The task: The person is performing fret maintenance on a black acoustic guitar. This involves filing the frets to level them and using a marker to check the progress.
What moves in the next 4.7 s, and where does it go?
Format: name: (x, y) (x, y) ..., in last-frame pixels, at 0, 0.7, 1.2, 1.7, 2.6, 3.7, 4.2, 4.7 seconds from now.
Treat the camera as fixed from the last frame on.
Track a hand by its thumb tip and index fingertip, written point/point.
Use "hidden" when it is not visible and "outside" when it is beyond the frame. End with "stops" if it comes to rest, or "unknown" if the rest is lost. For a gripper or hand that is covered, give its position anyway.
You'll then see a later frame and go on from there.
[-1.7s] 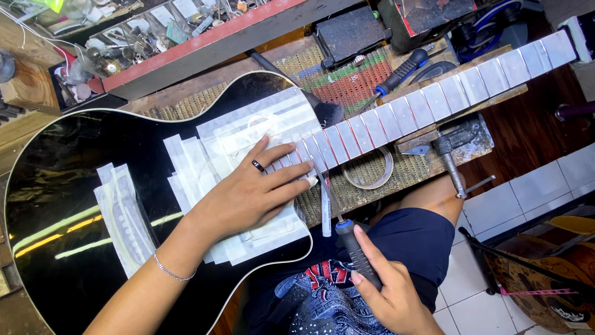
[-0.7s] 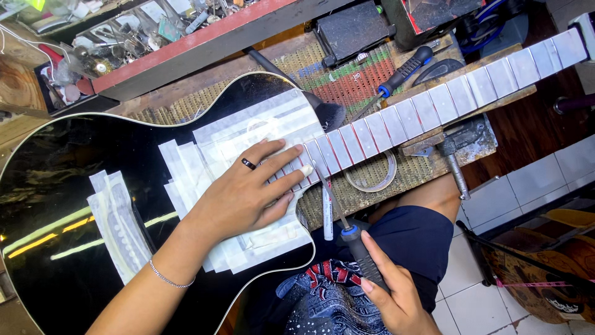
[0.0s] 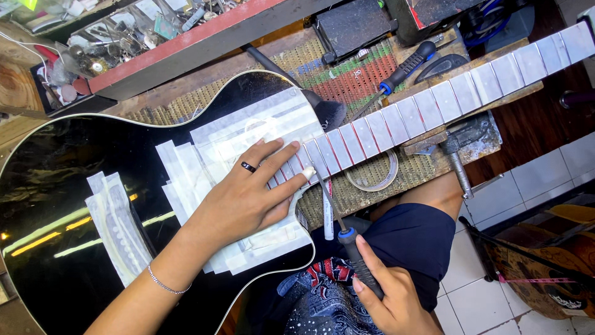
right hand: (356, 281)/(359, 238) (357, 280)/(360, 236) (360, 281)/(362, 236) (368, 284)/(366, 241) (360, 269)/(359, 224) (361, 284)/(362, 239) (361, 280)/(359, 234) (356, 281)/(358, 235)

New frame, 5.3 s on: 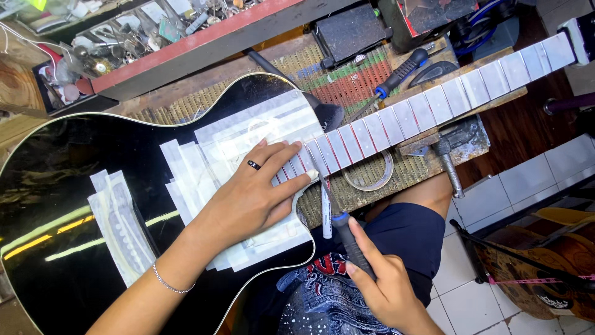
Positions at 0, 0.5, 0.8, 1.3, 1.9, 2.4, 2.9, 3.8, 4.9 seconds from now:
metal file with black and blue handle: (340, 221) (345, 226) (337, 216) (338, 215) (349, 224) (350, 223) (345, 232) stops
right hand: (350, 265)/(352, 221) (355, 271)/(355, 226) (346, 261)/(349, 216) (347, 260)/(351, 215) (365, 266)/(359, 222) (368, 261)/(362, 218) (354, 273)/(356, 231) (357, 273)/(357, 234) (348, 273)/(351, 243)

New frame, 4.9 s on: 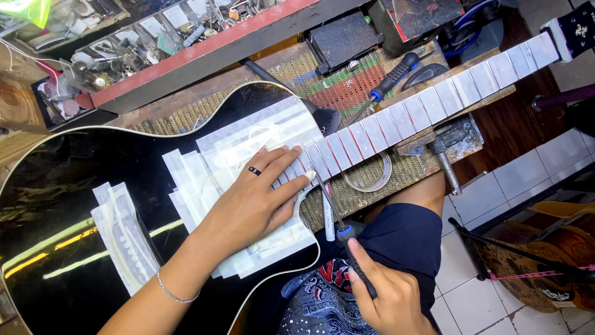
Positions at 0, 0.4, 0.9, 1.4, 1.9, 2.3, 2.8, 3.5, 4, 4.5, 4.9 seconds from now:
metal file with black and blue handle: (345, 234) (342, 224) (341, 222) (347, 233) (341, 222) (343, 225) (348, 234) (351, 241) (347, 232) (352, 230) (343, 222)
right hand: (354, 273)/(356, 243) (351, 266)/(354, 233) (351, 263)/(354, 229) (360, 271)/(359, 235) (352, 262)/(354, 230) (352, 265)/(354, 233) (360, 273)/(360, 240) (361, 277)/(362, 248) (359, 271)/(359, 238) (371, 268)/(364, 232) (357, 263)/(356, 226)

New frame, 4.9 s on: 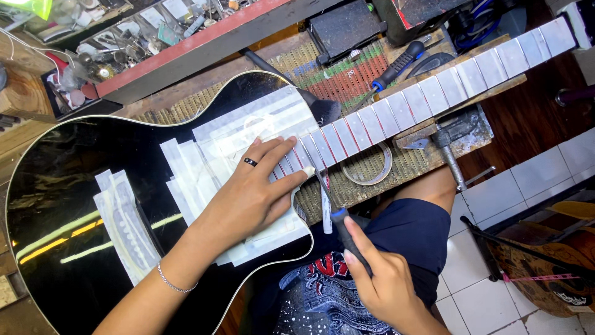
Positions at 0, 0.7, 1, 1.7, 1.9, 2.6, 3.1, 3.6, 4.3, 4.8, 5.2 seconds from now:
metal file with black and blue handle: (339, 216) (348, 219) (339, 208) (352, 219) (353, 223) (344, 224) (336, 212) (336, 213) (344, 228) (335, 211) (337, 218)
left hand: (293, 192)/(303, 176) (294, 186)/(303, 166) (291, 186)/(300, 168) (291, 183)/(301, 162) (292, 183)/(302, 162) (293, 183)/(300, 165) (292, 184)/(302, 167) (292, 187)/(301, 169) (292, 191)/(303, 177) stops
right hand: (353, 258)/(352, 220) (368, 258)/(363, 219) (353, 250)/(351, 209) (376, 250)/(367, 216) (372, 257)/(366, 223) (355, 264)/(353, 230) (344, 255)/(346, 220) (345, 257)/(348, 221) (353, 267)/(353, 237) (343, 249)/(344, 217) (345, 259)/(344, 228)

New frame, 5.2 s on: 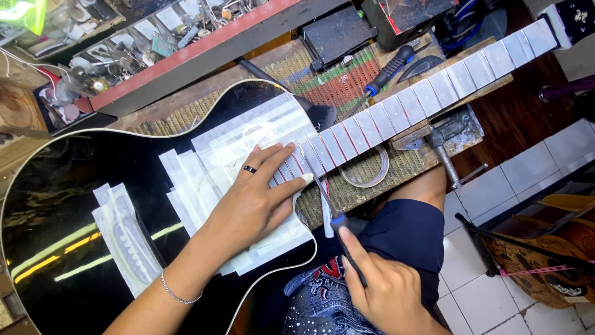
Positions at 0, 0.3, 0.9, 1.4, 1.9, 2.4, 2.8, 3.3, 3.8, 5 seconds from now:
metal file with black and blue handle: (338, 222) (338, 221) (348, 228) (340, 211) (341, 218) (334, 207) (371, 236) (368, 241) (375, 240) (344, 210)
left hand: (293, 198)/(302, 184) (294, 200)/(303, 186) (294, 196)/(303, 180) (293, 195)/(303, 179) (292, 195)/(302, 181) (291, 194)/(302, 175) (292, 191)/(300, 174) (293, 191)/(296, 165) (305, 195)/(311, 171) (301, 189)/(311, 175)
right hand: (349, 262)/(346, 232) (347, 259)/(343, 230) (367, 267)/(362, 230) (360, 248)/(354, 211) (360, 257)/(353, 218) (352, 246)/(346, 207) (395, 272)/(384, 234) (379, 272)/(380, 247) (385, 276)/(389, 243) (357, 247)/(356, 211)

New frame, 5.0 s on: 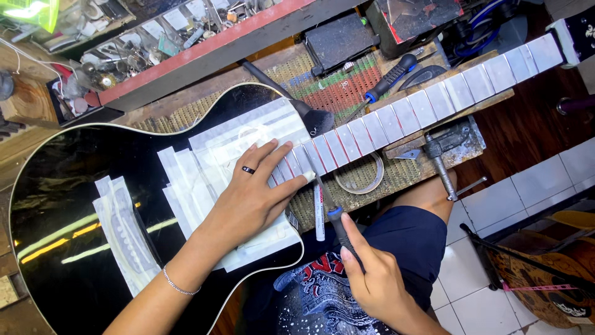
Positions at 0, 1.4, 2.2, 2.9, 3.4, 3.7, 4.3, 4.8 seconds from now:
metal file with black and blue handle: (336, 215) (339, 214) (344, 223) (345, 218) (347, 220) (348, 233) (340, 224) (339, 218)
right hand: (346, 253)/(348, 217) (353, 252)/(353, 214) (356, 263)/(356, 226) (364, 253)/(359, 216) (369, 253)/(360, 216) (360, 271)/(360, 236) (352, 264)/(353, 226) (349, 259)/(351, 220)

